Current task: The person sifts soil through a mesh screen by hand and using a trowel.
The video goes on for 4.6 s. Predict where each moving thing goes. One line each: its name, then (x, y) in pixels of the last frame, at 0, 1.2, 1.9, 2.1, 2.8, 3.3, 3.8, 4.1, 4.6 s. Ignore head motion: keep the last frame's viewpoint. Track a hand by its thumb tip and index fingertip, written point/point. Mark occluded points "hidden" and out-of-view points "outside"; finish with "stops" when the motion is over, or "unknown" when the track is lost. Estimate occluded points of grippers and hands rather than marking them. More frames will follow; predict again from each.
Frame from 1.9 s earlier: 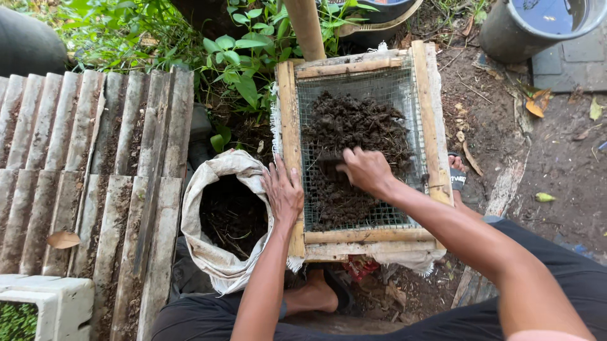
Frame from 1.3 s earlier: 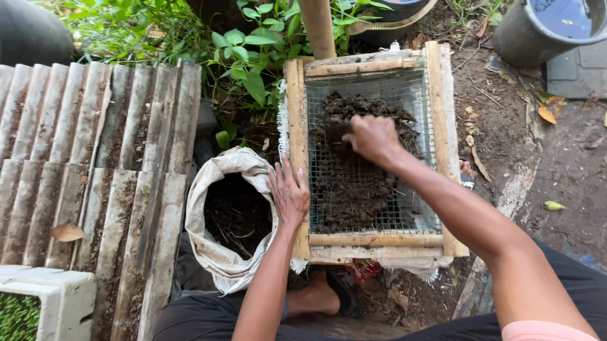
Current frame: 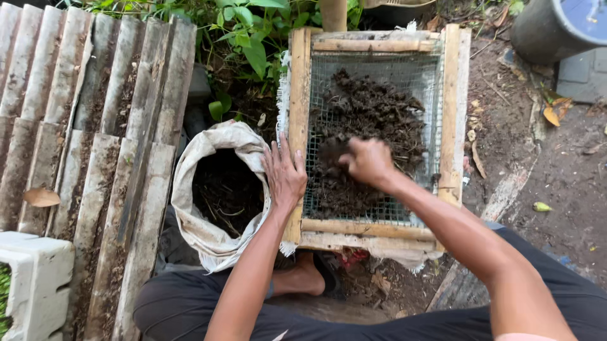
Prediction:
small dark trowel blade: (337, 151) (343, 148) (337, 139) (340, 112) (331, 178) (334, 182) (325, 211) (347, 132) (336, 180)
right hand: (340, 164)/(354, 158) (353, 157)/(364, 155) (343, 145)/(358, 142) (345, 118)/(360, 114) (341, 188)/(348, 178) (351, 187)/(350, 180) (338, 213)/(341, 203) (360, 140)/(370, 129) (356, 182)/(356, 180)

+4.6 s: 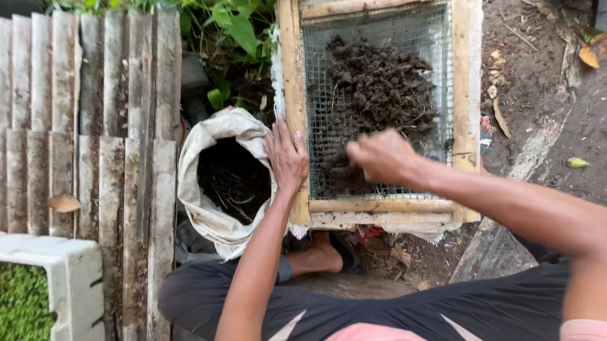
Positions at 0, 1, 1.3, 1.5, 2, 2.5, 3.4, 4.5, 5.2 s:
small dark trowel blade: (340, 160) (340, 164) (337, 194) (330, 142) (332, 142) (334, 147) (361, 28) (355, 59) (349, 102)
right hand: (362, 160)/(362, 158) (359, 166)/(361, 165) (357, 187)/(360, 186) (358, 146)/(351, 140) (344, 144)/(350, 139) (349, 148)/(355, 143) (371, 36)/(384, 23) (371, 67)/(381, 59) (358, 110)/(372, 101)

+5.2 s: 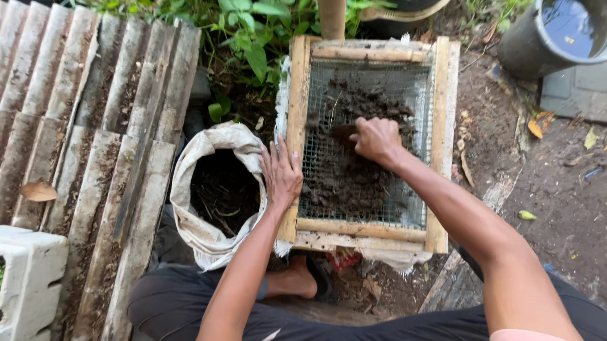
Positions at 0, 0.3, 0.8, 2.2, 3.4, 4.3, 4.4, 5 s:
small dark trowel blade: (344, 134) (392, 78) (331, 157) (336, 121) (339, 145) (342, 141) (344, 139) (335, 143)
right hand: (352, 141)/(364, 136) (401, 83)/(412, 81) (338, 164)/(353, 162) (341, 134)/(355, 127) (350, 150)/(363, 149) (352, 149)/(365, 143) (351, 148)/(367, 144) (341, 152)/(355, 147)

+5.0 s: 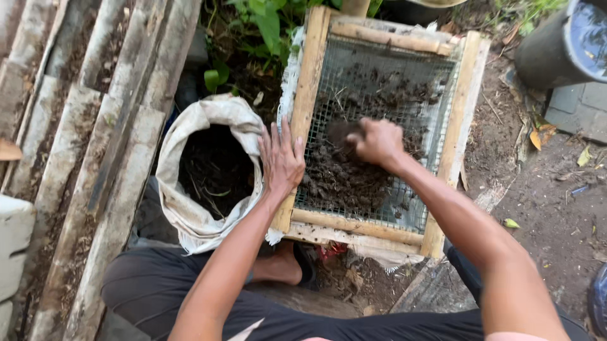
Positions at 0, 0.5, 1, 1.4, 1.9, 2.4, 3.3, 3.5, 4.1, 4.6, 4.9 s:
small dark trowel blade: (342, 132) (353, 136) (349, 100) (341, 129) (339, 183) (355, 187) (345, 122) (366, 96) (344, 131) (329, 171) (360, 76)
right hand: (348, 142)/(363, 139) (359, 146)/(376, 143) (352, 109)/(371, 107) (350, 134)/(364, 131) (353, 185)/(361, 182) (372, 195)/(377, 195) (351, 130)/(368, 123) (369, 109)/(389, 110) (350, 140)/(366, 133) (342, 178)/(353, 170) (363, 87)/(381, 84)

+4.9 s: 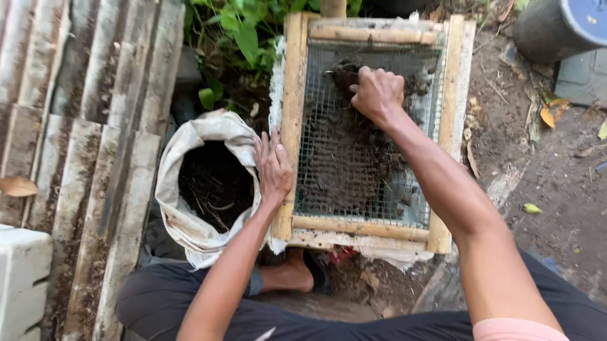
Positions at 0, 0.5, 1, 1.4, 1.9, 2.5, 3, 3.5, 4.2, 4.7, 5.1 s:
small dark trowel blade: (345, 81) (346, 116) (348, 91) (367, 138) (357, 163) (365, 103) (366, 107) (363, 137) (377, 53) (368, 143) (369, 96)
left hand: (279, 147)/(273, 126) (280, 148)/(274, 127) (280, 146)/(275, 124) (287, 149)/(284, 131) (293, 138)/(283, 125) (298, 135)/(283, 123) (300, 135)/(282, 122) (298, 135)/(281, 122) (296, 137)/(275, 117) (297, 135)/(280, 123) (296, 135)/(279, 124)
right hand: (350, 91)/(367, 85) (356, 124)/(368, 121) (362, 100)/(369, 97) (378, 151)/(394, 146) (358, 171)/(378, 164) (374, 115)/(387, 106) (379, 118)/(390, 107) (371, 142)/(382, 138) (385, 58)/(396, 50) (378, 152)/(391, 142) (377, 103)/(386, 93)

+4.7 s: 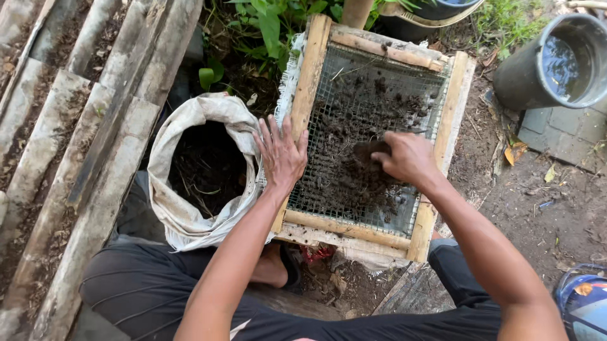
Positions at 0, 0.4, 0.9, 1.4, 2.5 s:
small dark trowel blade: (368, 152) (374, 108) (371, 147) (377, 118) (379, 99)
right hand: (376, 161)/(389, 155) (381, 115)/(389, 108) (376, 154)/(389, 147) (380, 126)/(395, 119) (381, 107)/(396, 100)

